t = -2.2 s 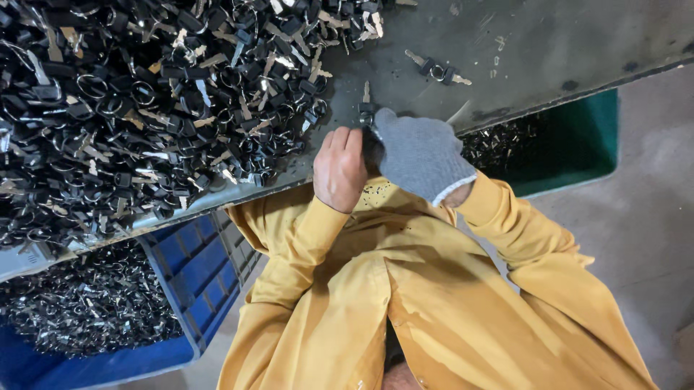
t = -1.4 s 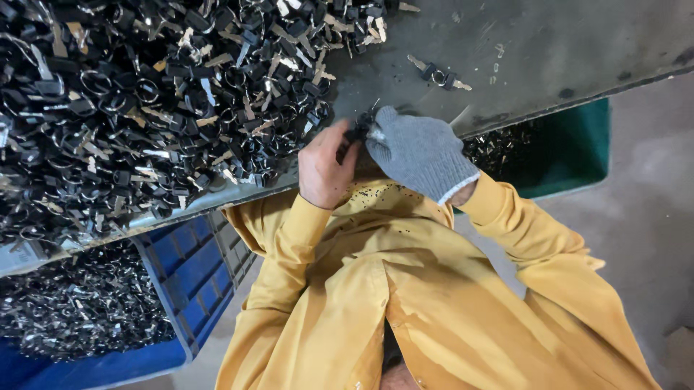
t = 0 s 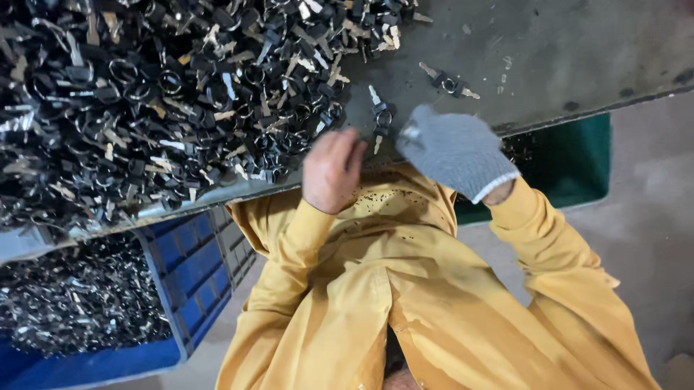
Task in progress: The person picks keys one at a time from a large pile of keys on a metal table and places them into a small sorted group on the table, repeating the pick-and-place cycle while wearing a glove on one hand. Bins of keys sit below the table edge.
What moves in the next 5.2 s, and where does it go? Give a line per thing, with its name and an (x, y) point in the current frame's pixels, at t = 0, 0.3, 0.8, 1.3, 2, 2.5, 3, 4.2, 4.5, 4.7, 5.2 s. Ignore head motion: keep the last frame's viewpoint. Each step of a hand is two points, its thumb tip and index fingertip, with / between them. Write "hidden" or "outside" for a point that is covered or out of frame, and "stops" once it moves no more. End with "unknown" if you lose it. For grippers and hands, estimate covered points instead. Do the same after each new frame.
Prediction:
black-headed keys on a ring: (382, 118) (383, 113) (427, 86) stops
black-headed keys on a ring: hidden hidden (392, 94) (399, 84) (388, 115) (386, 116) (380, 131) (368, 133) (363, 133) (358, 144) (353, 118)
left hand: (357, 145)/(354, 126) (341, 126)/(342, 120) (387, 109)/(382, 99) (387, 103)/(385, 97) (376, 130)/(377, 120) (371, 138)/(371, 132) (366, 147)/(368, 140) (357, 142)/(362, 121) (348, 144)/(356, 125) (347, 149)/(354, 127) (349, 142)/(349, 122)
right hand: (403, 142)/(423, 126) (391, 139)/(396, 112) (406, 113)/(422, 78) (387, 101)/(397, 76) (403, 131)/(405, 117) (412, 139)/(401, 133) (389, 142)/(397, 130) (374, 151)/(389, 139) (364, 154)/(377, 140) (359, 163)/(374, 153) (374, 164)/(382, 148)

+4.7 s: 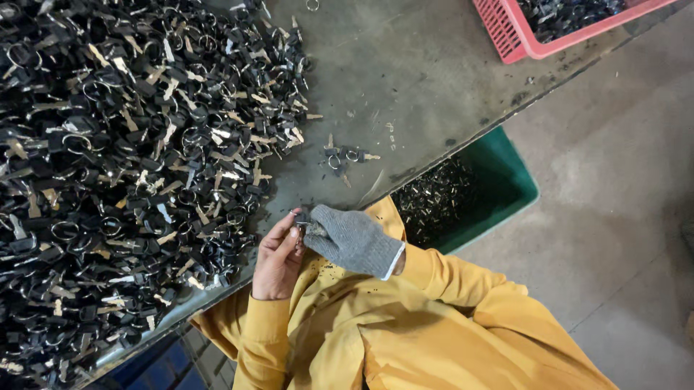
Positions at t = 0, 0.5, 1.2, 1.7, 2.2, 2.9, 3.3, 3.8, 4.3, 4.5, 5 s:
black-headed keys on a ring: (303, 223) (291, 203) (301, 202) (301, 199) (306, 206) (304, 204) (304, 202) (304, 200) (308, 207) (300, 199) (308, 204)
left hand: (295, 230)/(296, 209) (294, 224)/(288, 207) (299, 232)/(296, 208) (303, 230)/(300, 202) (308, 224)/(300, 205) (301, 223)/(295, 215) (298, 225)/(297, 216) (302, 233)/(300, 204) (308, 222)/(297, 200) stops
right hand: (306, 239)/(316, 226) (321, 235)/(323, 219) (318, 231)/(316, 216) (314, 232)/(316, 217) (318, 220)/(321, 207) (313, 221)/(325, 208) (319, 213)/(318, 201) (324, 226)/(320, 206) (318, 226)/(325, 208) (322, 217)/(336, 202) (322, 213)/(335, 201)

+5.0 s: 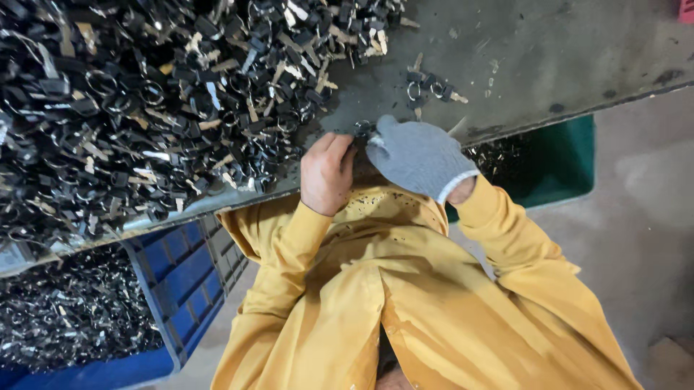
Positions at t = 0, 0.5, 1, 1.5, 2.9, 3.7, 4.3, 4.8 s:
black-headed keys on a ring: (438, 88) (438, 88) (438, 88) (453, 76) (461, 68) stops
black-headed keys on a ring: (362, 130) (360, 128) (357, 126) (430, 71) (476, 57) stops
left hand: (351, 149)/(349, 140) (350, 146)/(346, 139) (348, 144)/(344, 136) (319, 120)/(310, 94) (344, 148)/(341, 140) (344, 154)/(339, 146) (342, 153)/(342, 135) (358, 156)/(357, 131)
right hand: (373, 145)/(391, 136) (365, 151)/(377, 136) (369, 150)/(386, 138) (401, 112)/(416, 93) (366, 152)/(376, 139) (368, 155)/(386, 137) (367, 159)/(378, 138) (362, 171)/(374, 146)

